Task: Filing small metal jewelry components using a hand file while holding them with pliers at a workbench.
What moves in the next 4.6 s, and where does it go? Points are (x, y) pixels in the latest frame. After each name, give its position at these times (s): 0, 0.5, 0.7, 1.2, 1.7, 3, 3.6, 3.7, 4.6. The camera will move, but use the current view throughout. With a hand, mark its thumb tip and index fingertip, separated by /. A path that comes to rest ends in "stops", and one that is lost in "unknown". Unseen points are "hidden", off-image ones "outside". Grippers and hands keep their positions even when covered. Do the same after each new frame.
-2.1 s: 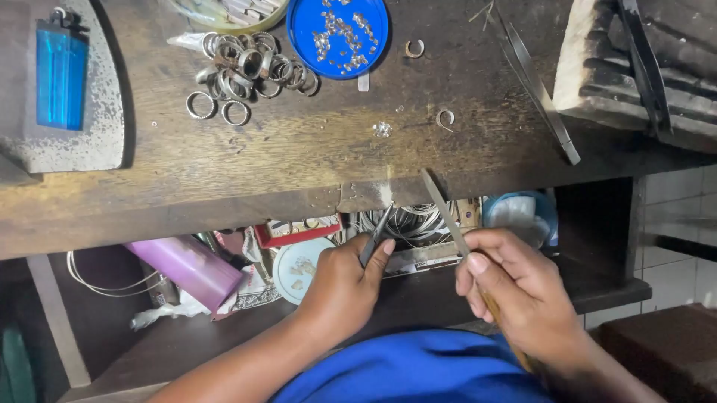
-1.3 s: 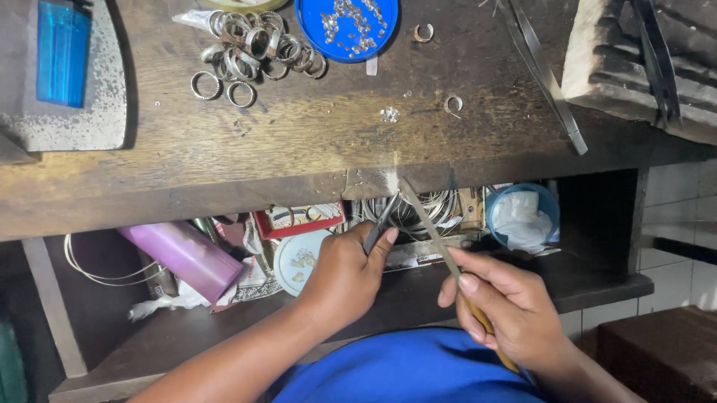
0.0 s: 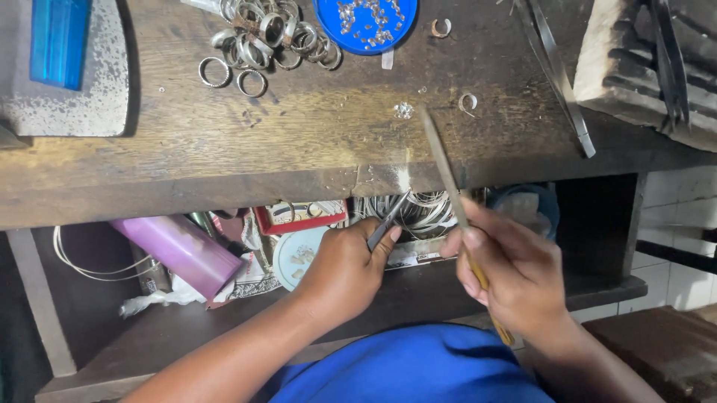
hand file with wooden handle: (465, 228) (438, 232) (451, 261) (460, 252) (512, 225) (502, 225) (466, 228) (464, 234) (464, 227)
needle-nose pliers: (380, 231) (380, 231) (382, 231) (381, 230) (373, 228) (370, 224) (386, 259) stops
tiny silver jewelry component: (408, 193) (410, 191) (412, 193) (411, 193) (413, 195) (415, 197) (450, 250) (448, 253) (442, 250)
left hand: (395, 233)/(385, 256) (394, 231)/(381, 257) (395, 234)/(386, 254) (393, 233)/(392, 248) (373, 239)/(363, 239) (360, 239)/(347, 236) (392, 269)/(373, 272) (395, 271)/(369, 276) (396, 274)/(379, 271)
right hand: (470, 240)/(463, 199) (447, 240)/(435, 204) (460, 274)/(446, 238) (468, 265)/(455, 227) (513, 252)/(505, 195) (519, 235)/(490, 214) (449, 260)/(444, 220) (446, 260)/(446, 221) (438, 252)/(454, 217)

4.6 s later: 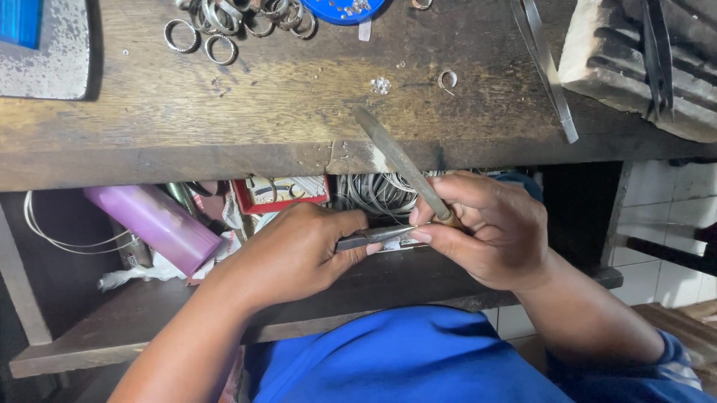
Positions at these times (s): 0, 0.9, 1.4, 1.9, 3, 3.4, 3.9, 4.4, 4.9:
hand file with wooden handle: (435, 203) (451, 233) (424, 226) (421, 224) (433, 232) (426, 206) (417, 213) (416, 208) (422, 195)
needle-nose pliers: (361, 238) (352, 210) (353, 209) (353, 209) (356, 209) (353, 210) (354, 210) (352, 210) (353, 240)
tiny silver jewelry component: (414, 227) (388, 176) (390, 174) (391, 174) (394, 176) (392, 175) (393, 175) (392, 175) (410, 227)
left hand: (369, 251)/(353, 248) (361, 213)/(345, 220) (359, 214)/(349, 216) (358, 214)/(348, 218) (351, 218)/(343, 223) (349, 219)/(340, 225) (350, 220)/(341, 222) (349, 219)/(347, 221) (356, 249)/(348, 247)
right hand: (409, 228)/(424, 192) (463, 247)/(446, 210) (438, 241)/(422, 204) (433, 236)/(420, 199) (444, 242)/(425, 212) (440, 223)/(427, 182) (429, 227)/(414, 191) (426, 220)/(413, 184) (409, 236)/(424, 173)

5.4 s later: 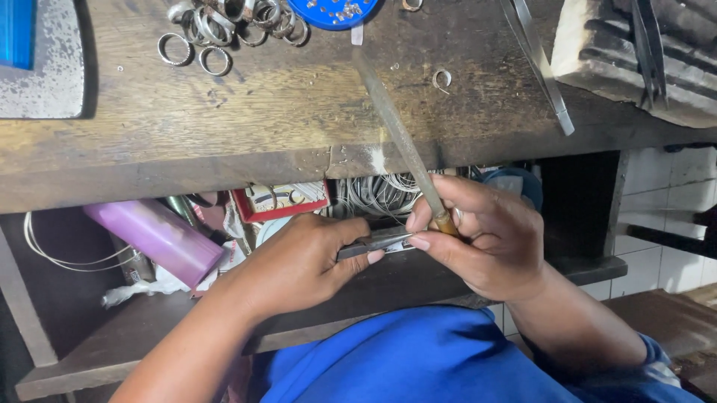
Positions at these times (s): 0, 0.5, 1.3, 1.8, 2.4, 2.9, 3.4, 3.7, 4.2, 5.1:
hand file with wooden handle: (431, 196) (431, 194) (441, 208) (427, 236) (408, 212) (411, 209) (411, 202) (443, 181) (434, 196) (438, 212)
needle-nose pliers: (358, 247) (359, 246) (349, 213) (355, 212) (354, 213) (354, 213) (353, 214) (360, 234) (363, 246) (344, 210)
tiny silver jewelry component: (411, 234) (413, 233) (386, 177) (387, 174) (385, 175) (385, 173) (386, 172) (412, 207) (415, 230) (383, 177)
left hand: (379, 259)/(357, 255) (380, 258)/(355, 255) (364, 215)/(344, 235) (371, 215)/(351, 237) (366, 215)/(352, 235) (370, 214)/(355, 238) (371, 217)/(353, 239) (379, 242)/(355, 254) (383, 261)/(358, 266) (358, 215)/(343, 228)
right hand: (410, 236)/(432, 179) (409, 237)/(428, 176) (453, 229)/(441, 186) (440, 248)/(424, 214) (423, 229)/(409, 194) (424, 224)/(410, 186) (423, 215)/(410, 178) (429, 215)/(430, 171) (417, 233)/(433, 173) (454, 232)/(443, 191)

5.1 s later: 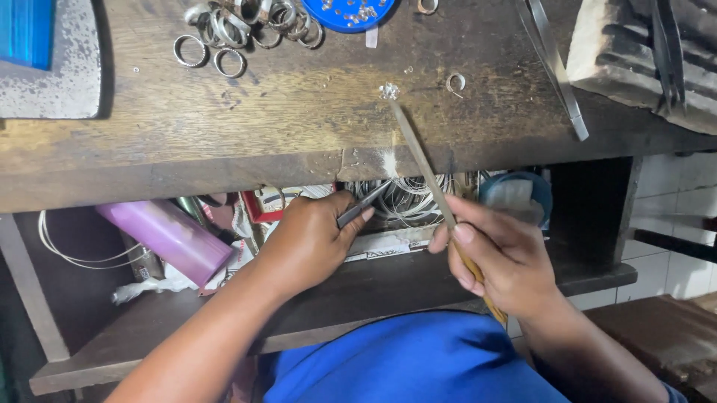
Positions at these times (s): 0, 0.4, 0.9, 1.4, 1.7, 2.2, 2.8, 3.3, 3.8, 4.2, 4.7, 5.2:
hand file with wooden handle: (448, 216) (452, 252) (449, 248) (450, 246) (464, 217) (436, 220) (457, 222) (432, 224) (447, 206) (443, 240) (442, 182) (453, 188)
needle-nose pliers: (353, 212) (358, 211) (358, 213) (357, 212) (356, 211) (359, 212) (359, 212) (357, 213) (355, 212) (356, 213) (364, 245) (361, 239)
tiny silver jewelry component: (392, 179) (396, 181) (397, 181) (396, 180) (397, 179) (400, 180) (400, 179) (397, 180) (397, 179) (396, 180) (417, 230) (415, 216)
left hand: (366, 217)/(352, 229) (371, 213)/(354, 226) (369, 215)/(352, 227) (369, 213)/(353, 229) (367, 215)/(352, 227) (358, 219)/(356, 224) (366, 216)/(354, 225) (367, 216)/(354, 229) (366, 215)/(351, 227) (367, 216)/(351, 229) (355, 257)/(355, 237) (346, 254)/(347, 236)
right hand: (464, 236)/(454, 195) (466, 262)/(448, 230) (461, 255)/(444, 223) (461, 254)/(444, 221) (478, 236)/(472, 199) (453, 230)/(432, 199) (473, 238)/(462, 204) (449, 239)/(433, 204) (465, 228)/(456, 191) (456, 249)/(439, 219) (427, 224)/(440, 157) (438, 228)/(449, 168)

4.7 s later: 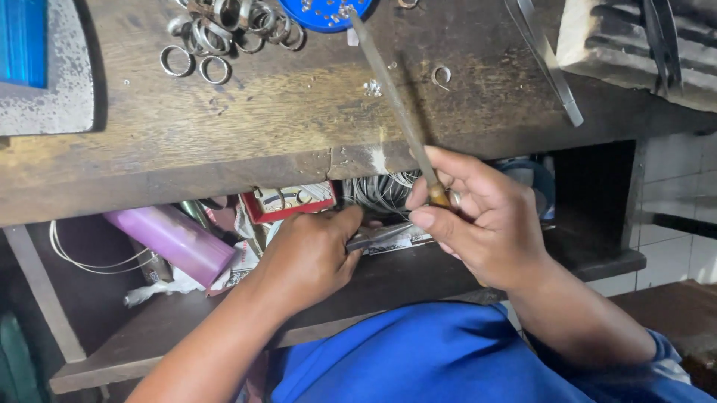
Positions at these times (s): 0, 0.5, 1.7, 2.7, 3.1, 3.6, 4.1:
hand file with wooden handle: (429, 175) (440, 180) (437, 187) (438, 184) (450, 224) (417, 222) (437, 164)
needle-nose pliers: (361, 241) (357, 235) (366, 243) (365, 238) (350, 208) (360, 212) (364, 225)
tiny silver jewelry component: (412, 224) (409, 210) (412, 215) (412, 211) (385, 173) (385, 174) (403, 195)
left hand: (353, 253)/(351, 233) (343, 250)/(343, 233) (394, 251)/(373, 263) (389, 246)/(369, 256) (364, 212)/(342, 232) (377, 214)/(361, 235) (380, 228)/(361, 245)
right hand: (417, 217)/(427, 150) (428, 220)/(435, 160) (418, 210)/(425, 169) (425, 208)/(439, 161) (463, 236)/(445, 199) (429, 236)/(407, 204) (432, 199)/(440, 141)

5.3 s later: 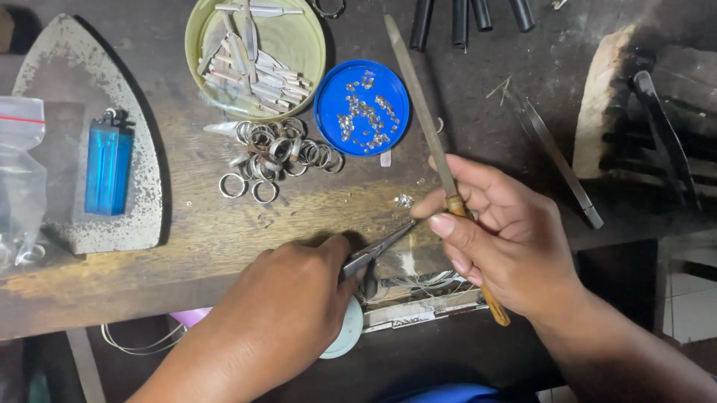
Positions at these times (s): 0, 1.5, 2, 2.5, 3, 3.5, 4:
hand file with wooden handle: (450, 188) (464, 174) (463, 171) (553, 148) (528, 158) (508, 171) (508, 171)
needle-nose pliers: (361, 260) (247, 252) (242, 249) (240, 251) (237, 254) (242, 254) (244, 244)
left hand: (357, 277)/(348, 261) (292, 268)/(301, 284) (289, 270)/(302, 284) (288, 271)/(303, 283) (289, 269)/(304, 276) (292, 264)/(302, 277) (289, 263)/(304, 276)
right hand: (439, 226)/(446, 157) (447, 210)/(447, 146) (434, 212)/(444, 145) (540, 200)/(564, 140) (536, 182)/(506, 140) (472, 194)/(474, 180) (486, 148)/(445, 108)

